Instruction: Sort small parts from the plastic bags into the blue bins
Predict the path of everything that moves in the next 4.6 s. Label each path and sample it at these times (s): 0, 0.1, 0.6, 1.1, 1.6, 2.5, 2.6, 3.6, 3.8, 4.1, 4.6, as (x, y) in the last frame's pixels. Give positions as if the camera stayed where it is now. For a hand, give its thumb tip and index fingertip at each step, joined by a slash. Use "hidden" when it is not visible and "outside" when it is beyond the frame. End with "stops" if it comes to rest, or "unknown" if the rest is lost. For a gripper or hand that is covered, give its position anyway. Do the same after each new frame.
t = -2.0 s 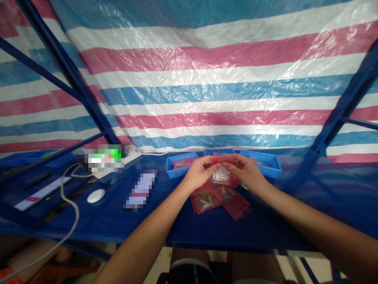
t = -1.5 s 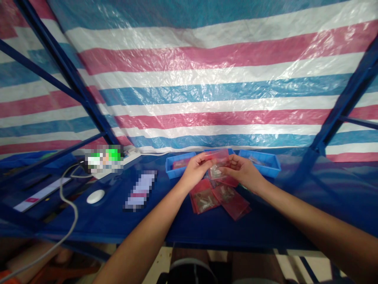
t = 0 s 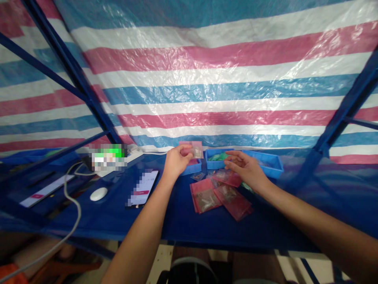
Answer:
pink plastic bag of small parts: (191, 151) (189, 153) (189, 159) (191, 159) (189, 160) (183, 162) stops
pink plastic bag of small parts: (206, 196) (206, 196) (206, 196) (206, 196) (206, 190) (218, 161) (218, 159) (223, 164) (222, 160) (226, 160) (219, 157)
left hand: (193, 155)/(193, 148) (189, 156)/(189, 150) (187, 162)/(188, 157) (194, 153)/(191, 157) (200, 154)/(197, 161) (222, 168)/(217, 165) (219, 164)/(215, 158) (221, 163)/(223, 160) (218, 159)/(220, 159) (220, 161)/(219, 153) (220, 162)/(220, 163)
right hand: (226, 163)/(226, 155) (225, 164)/(225, 155) (224, 165)/(225, 157) (218, 199)/(211, 182) (216, 193)/(210, 195) (228, 160)/(229, 158) (232, 156)/(231, 157) (229, 159)/(225, 161) (229, 159)/(232, 150) (228, 161)/(228, 157) (229, 159)/(224, 160)

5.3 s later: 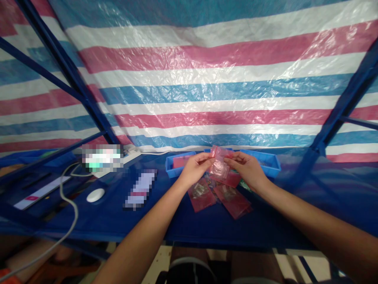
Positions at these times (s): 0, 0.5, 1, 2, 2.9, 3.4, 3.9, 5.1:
pink plastic bag of small parts: (220, 163) (220, 164) (223, 161) (219, 168) (225, 165) (225, 160) (199, 148) (188, 159)
left hand: (217, 161)/(217, 158) (218, 165)/(215, 155) (220, 165)/(218, 160) (219, 160)/(221, 158) (223, 165)/(224, 160) (223, 166)/(214, 151) (196, 150)/(187, 142) (183, 159)/(181, 151)
right hand: (225, 160)/(227, 159) (226, 160)/(227, 156) (226, 160)/(228, 157) (223, 163)/(222, 162) (229, 156)/(229, 158) (231, 154)/(233, 155) (227, 155)/(226, 160) (225, 157)/(225, 161)

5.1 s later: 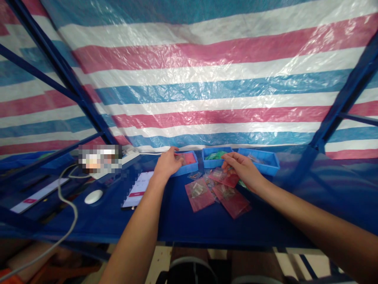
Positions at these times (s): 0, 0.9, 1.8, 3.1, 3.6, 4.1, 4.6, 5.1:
pink plastic bag of small parts: (186, 159) hidden (179, 161) stops
pink plastic bag of small parts: (200, 194) (199, 195) (217, 169) (215, 159) (218, 160) (217, 161) (218, 164) (216, 160)
right hand: (223, 156)/(223, 161) (211, 215)/(200, 200) (224, 158)/(226, 154) (225, 157)/(223, 155) (223, 159)/(225, 159) (223, 160)/(220, 162) (223, 159)/(223, 158) (223, 159)/(219, 160)

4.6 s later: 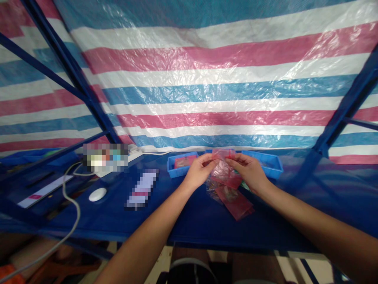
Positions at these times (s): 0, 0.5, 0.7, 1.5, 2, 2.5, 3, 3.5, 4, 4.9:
pink plastic bag of small parts: (223, 165) (221, 161) (220, 160) (223, 164) (225, 167) (224, 161) (223, 165) (189, 157) (191, 160) (184, 161)
pink plastic bag of small parts: (232, 181) (232, 181) (232, 181) (232, 181) (232, 181) (232, 181) (232, 181) (232, 181) (227, 178) (227, 163)
left hand: (221, 161)/(220, 158) (224, 165)/(224, 163) (218, 159)/(220, 159) (218, 158)/(217, 166) (223, 162)/(220, 162) (219, 161)/(215, 146) (221, 166)/(223, 162) (186, 154)/(186, 152) (187, 157)/(187, 156) (220, 165)/(219, 162)
right hand: (227, 161)/(227, 159) (227, 160)/(223, 161) (227, 159)/(230, 155) (228, 158)/(229, 159) (229, 158)/(229, 161) (224, 163)/(222, 161) (226, 161)/(228, 154) (227, 161)/(227, 155) (218, 183)/(217, 179) (227, 161)/(229, 155)

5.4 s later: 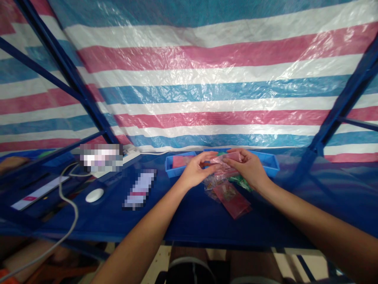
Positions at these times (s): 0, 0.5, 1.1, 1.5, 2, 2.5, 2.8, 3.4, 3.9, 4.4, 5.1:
pink plastic bag of small parts: (226, 161) (220, 166) (223, 160) (220, 161) (223, 158) (222, 159) (226, 155) (230, 160) (230, 163) (197, 151) (189, 157)
left hand: (221, 169)/(218, 156) (217, 165)/(215, 156) (226, 172)/(224, 164) (218, 161)/(219, 160) (225, 169)/(224, 162) (219, 163)/(220, 161) (223, 167)/(221, 160) (216, 163)/(219, 156) (214, 160)/(218, 159) (190, 151)/(190, 147) (181, 159)/(179, 158)

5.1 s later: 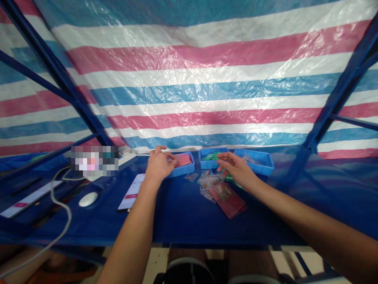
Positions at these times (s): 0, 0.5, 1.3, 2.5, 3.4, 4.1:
pink plastic bag of small parts: (182, 159) (175, 165) stops
small clear parts packet: (191, 177) (191, 177) hidden (215, 170) (214, 169) (213, 167)
left hand: (176, 160)/(175, 159) (195, 169)/(192, 161) (196, 154)/(198, 154) (214, 170)/(213, 163) (217, 168)/(212, 160) (209, 166)/(217, 163)
right hand: (218, 162)/(217, 159) (206, 192)/(199, 185) (193, 187)/(188, 187) (216, 170)/(217, 163) (217, 167)/(218, 160) (221, 163)/(218, 162)

